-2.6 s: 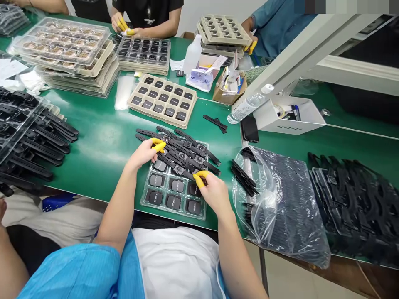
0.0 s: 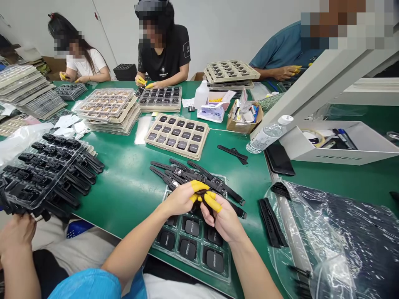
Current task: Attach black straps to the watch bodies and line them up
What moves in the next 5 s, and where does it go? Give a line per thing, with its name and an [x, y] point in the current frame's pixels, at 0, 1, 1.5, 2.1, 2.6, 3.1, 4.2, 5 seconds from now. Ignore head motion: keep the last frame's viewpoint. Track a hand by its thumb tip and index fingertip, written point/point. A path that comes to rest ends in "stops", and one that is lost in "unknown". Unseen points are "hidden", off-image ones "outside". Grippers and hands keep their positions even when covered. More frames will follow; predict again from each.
black watch body: [201, 193] [200, 196] [195, 189] [193, 184] [200, 197] [202, 197] [173, 199] [171, 195]
pair of black watch straps: [208, 205] [208, 209] [207, 206] [211, 212] [206, 211] [207, 208] [186, 209] hidden
left hand: [194, 196]/[209, 189] [201, 199]/[209, 192] [206, 200]/[203, 187] [200, 189]/[201, 181] [196, 199]/[210, 192] [199, 199]/[208, 192] [160, 189]/[162, 191] [197, 233]/[196, 225]
right hand: [205, 195]/[205, 203] [206, 196]/[207, 207] [209, 198]/[210, 212] [207, 200]/[207, 204] [201, 201]/[205, 208] [202, 196]/[206, 204] [189, 211]/[187, 206] [219, 225]/[216, 225]

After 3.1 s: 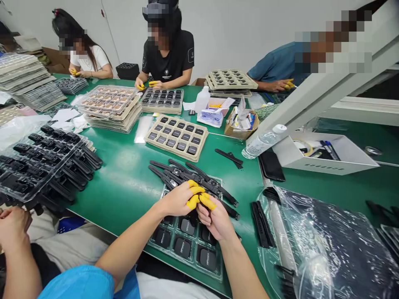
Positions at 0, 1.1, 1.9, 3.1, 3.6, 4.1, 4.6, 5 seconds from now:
black watch body: [199, 196] [170, 197] [168, 194] stops
pair of black watch straps: [205, 207] [181, 206] hidden hidden hidden hidden hidden hidden
black watch body: hidden hidden hidden hidden [206, 203] [208, 203] [202, 201] [166, 169]
pair of black watch straps: hidden [268, 224] [268, 224] [219, 213] [213, 219] [215, 217] [216, 224] [187, 195]
left hand: [197, 198]/[205, 192] [158, 187]/[160, 190] [193, 230]/[192, 223] unknown
right hand: [200, 195]/[203, 203] [186, 210]/[183, 205] [214, 224]/[211, 224] [224, 204]/[216, 207] [210, 208]/[207, 214] [213, 206]/[214, 216] [215, 206]/[209, 211] [201, 213]/[200, 220]

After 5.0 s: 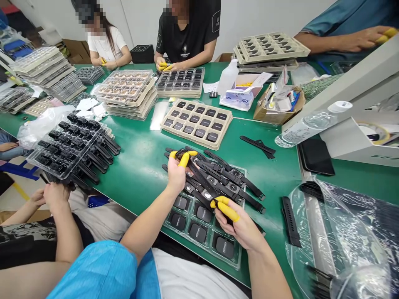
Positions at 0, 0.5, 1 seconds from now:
black watch body: [182, 154] [224, 195] [223, 195]
pair of black watch straps: [204, 183] [230, 211] [231, 210]
left hand: [194, 155]/[189, 155] [216, 195]/[234, 190] [215, 195]/[234, 191]
right hand: [219, 201]/[217, 208] [225, 198]/[223, 204] [227, 197]/[225, 206]

